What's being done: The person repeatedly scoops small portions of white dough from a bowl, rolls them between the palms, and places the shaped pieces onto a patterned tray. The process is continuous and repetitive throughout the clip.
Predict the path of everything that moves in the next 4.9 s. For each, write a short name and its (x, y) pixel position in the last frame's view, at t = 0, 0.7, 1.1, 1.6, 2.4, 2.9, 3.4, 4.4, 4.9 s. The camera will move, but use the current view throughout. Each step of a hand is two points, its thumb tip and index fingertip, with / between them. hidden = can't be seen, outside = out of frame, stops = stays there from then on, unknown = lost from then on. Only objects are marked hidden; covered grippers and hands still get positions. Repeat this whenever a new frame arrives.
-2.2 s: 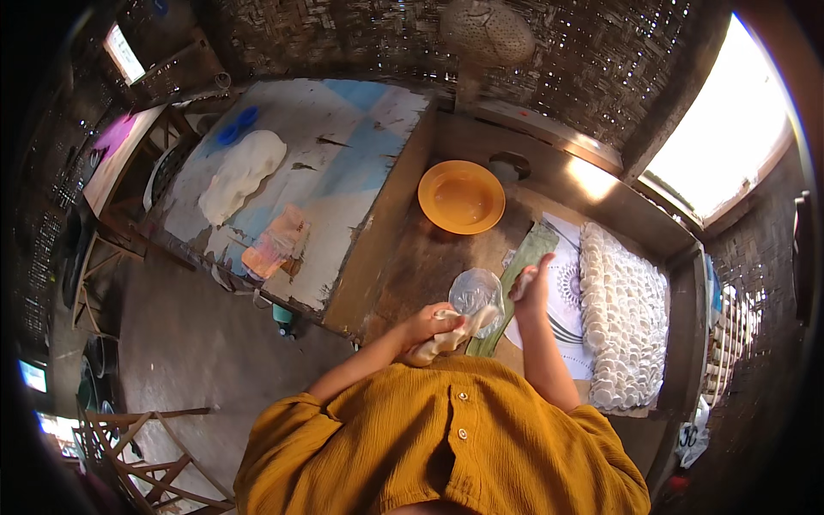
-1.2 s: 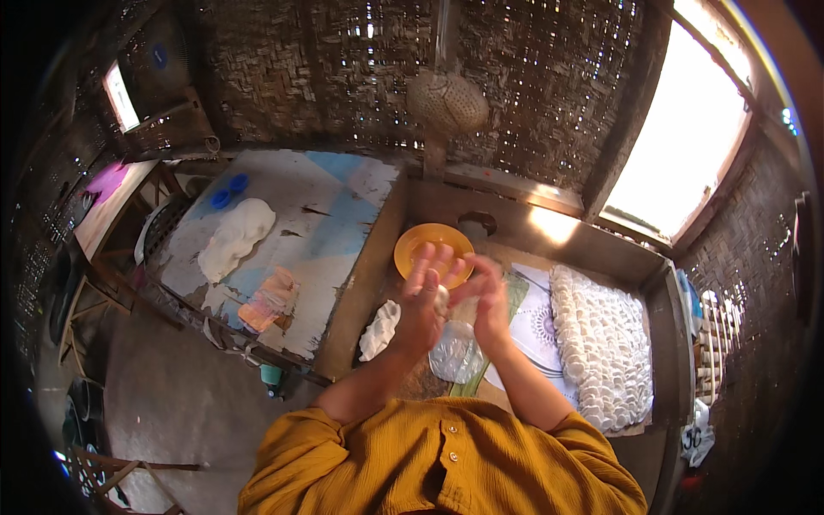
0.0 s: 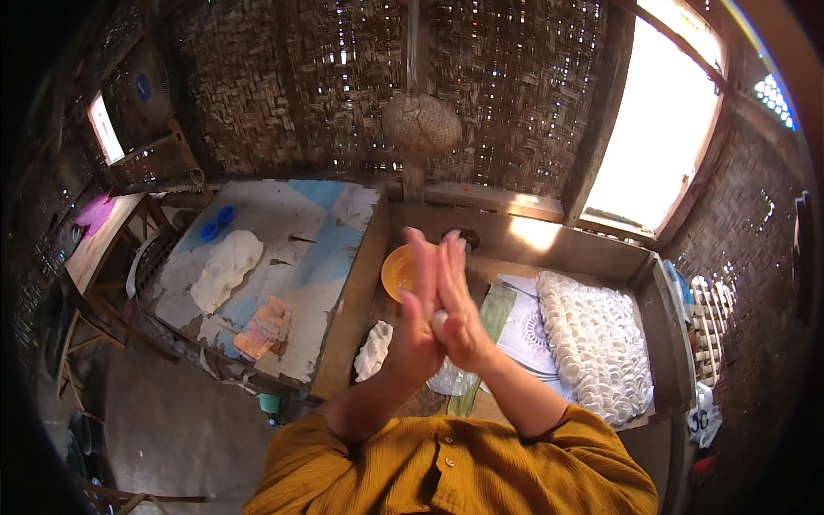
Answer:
round clear plastic sheet: (452, 379) (452, 379) (452, 379) (452, 379) (452, 379) (454, 359) (451, 352) (468, 369) (484, 328)
white dough piece: (440, 323) hidden hidden hidden (470, 339) (511, 361) (473, 358) hidden hidden
left hand: (388, 295)/(415, 238) (427, 290)/(456, 261) (456, 311)/(492, 284) (442, 297)/(481, 293) (434, 311)/(427, 313) (455, 356)/(455, 350) (441, 342)/(436, 338) (438, 430)/(451, 425) (437, 431)/(449, 427)
right hand: (438, 317)/(446, 243) (448, 325)/(463, 249) (406, 445)/(379, 401) (412, 344)/(421, 278) (462, 348)/(464, 333) (498, 365)/(511, 356) (465, 367)/(468, 353) (464, 396)/(482, 375) (474, 354)/(492, 337)

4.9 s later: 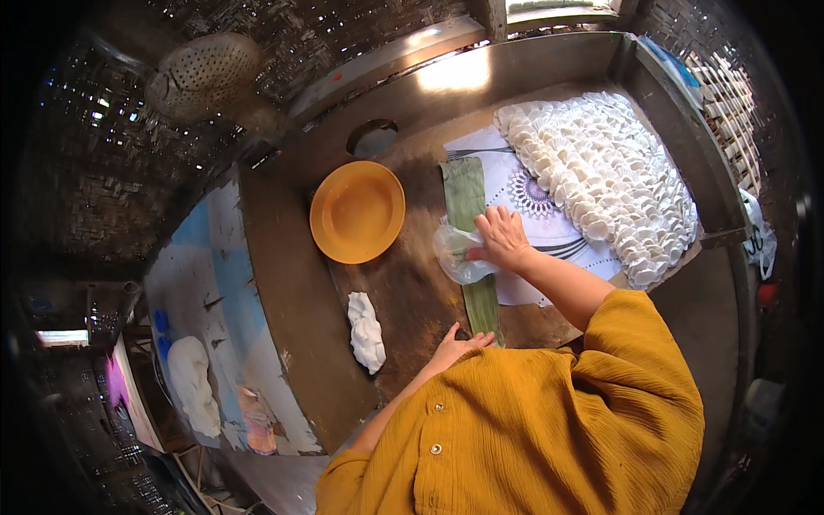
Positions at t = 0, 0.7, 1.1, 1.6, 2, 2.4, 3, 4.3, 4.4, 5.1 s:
round clear plastic sheet: (461, 254) (460, 229) (471, 246) (463, 188) (460, 234) (471, 306) (461, 332) (464, 368) stops
white dough piece: hidden hidden hidden hidden hidden (523, 247) (403, 273) (449, 256) (451, 258) (463, 313)
left hand: (481, 360)/(492, 345) (477, 356)/(491, 339) (480, 360)/(491, 345) (476, 354)/(485, 343) (493, 333)/(472, 298) (457, 296)/(410, 264) (386, 284)/(379, 272) (434, 285)/(423, 276) (436, 282)/(424, 275) (427, 264)/(467, 286)
right hand: (472, 257)/(481, 226) (460, 224)/(475, 198) (469, 237)/(477, 209) (460, 172)/(466, 150) (465, 196)/(478, 193) (515, 228)/(526, 230) (472, 297)/(473, 292) (465, 294)/(440, 255) (479, 273)/(445, 247) (478, 298)/(451, 262)

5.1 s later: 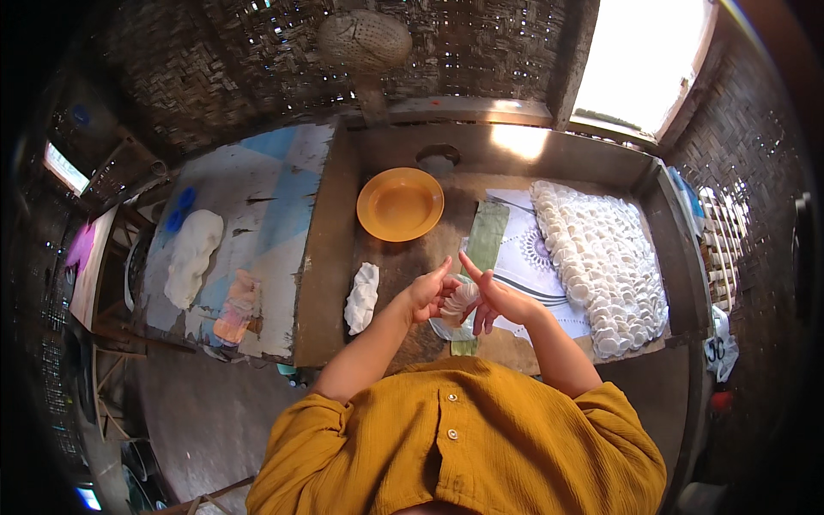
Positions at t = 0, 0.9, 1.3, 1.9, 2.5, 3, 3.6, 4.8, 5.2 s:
white dough piece: (460, 300) (456, 282) (448, 262) (445, 259) (457, 269) (459, 280) (460, 283) (523, 281) (532, 286)
left hand: (446, 255)/(467, 289) (448, 271)/(453, 269) (415, 246)/(443, 248) (403, 249)/(434, 247) (410, 253)/(441, 257) (408, 253)/(442, 261) unknown
right hand: (487, 271)/(467, 256) (471, 269)/(470, 248) (471, 267)/(453, 269) (466, 269)/(450, 276) (471, 261)/(467, 257) (469, 285)/(462, 264) (472, 274)/(470, 267) (537, 276)/(541, 267) (542, 292)/(549, 275)

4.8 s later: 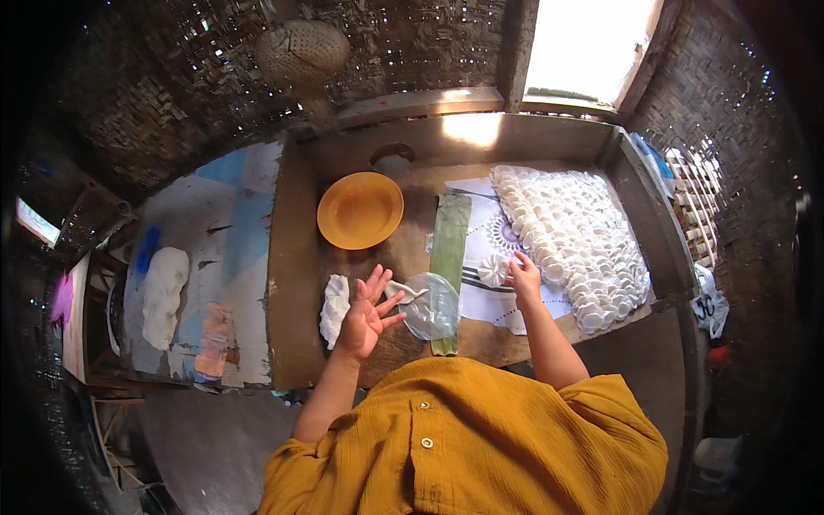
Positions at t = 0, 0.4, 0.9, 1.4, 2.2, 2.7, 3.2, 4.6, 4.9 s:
round clear plastic sheet: (430, 306) (430, 306) (430, 306) (431, 294) (431, 304) (431, 294) (444, 236) (414, 322) (414, 322)
white dough piece: (404, 292) (404, 292) (394, 290) (467, 280) hidden hidden hidden (438, 290) (426, 288)
right hand: (509, 262)/(512, 252) (517, 277)/(521, 259) (399, 287)/(402, 276) (459, 292)/(465, 278) (450, 306)/(457, 295) (445, 311)/(456, 287) (452, 236)/(468, 224) (472, 249)/(436, 275) (458, 259)/(425, 281)

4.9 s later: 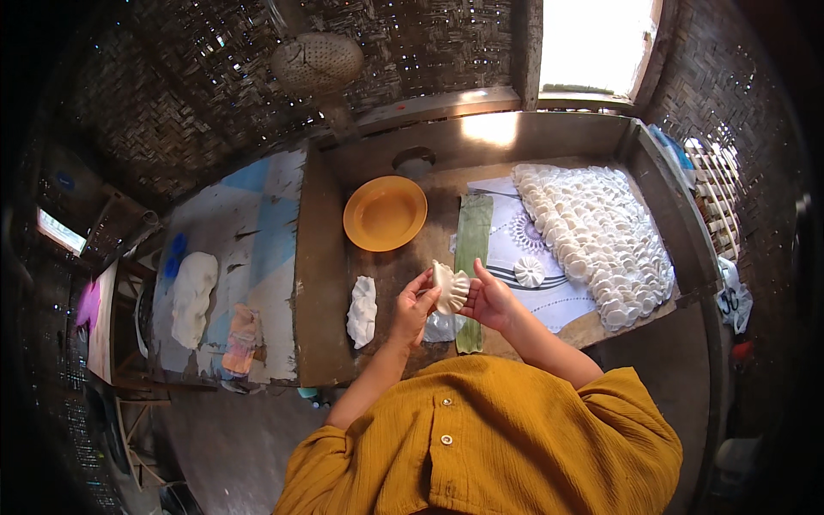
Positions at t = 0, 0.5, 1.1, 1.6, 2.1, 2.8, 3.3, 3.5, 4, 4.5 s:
white dough piece: (449, 287) (446, 288) (463, 277) (443, 287) (440, 292) (444, 294) (434, 293) (435, 290) (466, 281) hidden
left hand: (438, 289)/(435, 273) (444, 296)/(431, 281) (438, 299)/(432, 285) (435, 292)/(438, 283) (445, 298)/(445, 289) (448, 301)/(443, 288) (420, 290)/(428, 286) (411, 287)/(429, 285) (409, 288)/(432, 284) (420, 292)/(435, 288)
right hand: (480, 258)/(449, 281) (452, 290)/(450, 291) (476, 271)/(468, 272) (459, 284)/(451, 288) (455, 295)/(454, 289) (450, 294)/(443, 265) (454, 306)/(443, 278) (459, 312)/(439, 287) (485, 299)/(466, 280) (548, 292)/(533, 270)

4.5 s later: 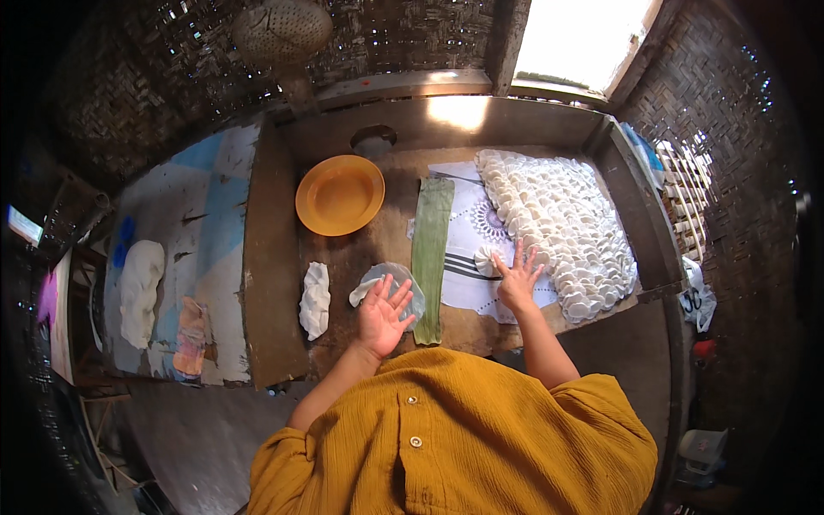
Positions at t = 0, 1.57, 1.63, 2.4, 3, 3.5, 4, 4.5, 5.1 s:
white dough piece: (487, 259) (369, 300) (365, 303) (375, 296) (522, 268) (545, 275) hidden hidden hidden
left hand: (377, 281)/(392, 275) (324, 251)/(344, 231) (327, 251)/(351, 231) (319, 250)/(333, 223) (358, 321)/(363, 298) (338, 326)/(341, 304) (331, 323)/(331, 305) (332, 343)/(330, 332) (294, 295)/(311, 274)
right hand: (509, 282)/(494, 258) (405, 311)/(367, 302) (407, 315)/(363, 305) (394, 299)/(378, 275) (524, 275)/(523, 248) (554, 267)/(545, 237) (478, 240)/(478, 202) (352, 217)/(366, 188) (354, 262)/(349, 220)

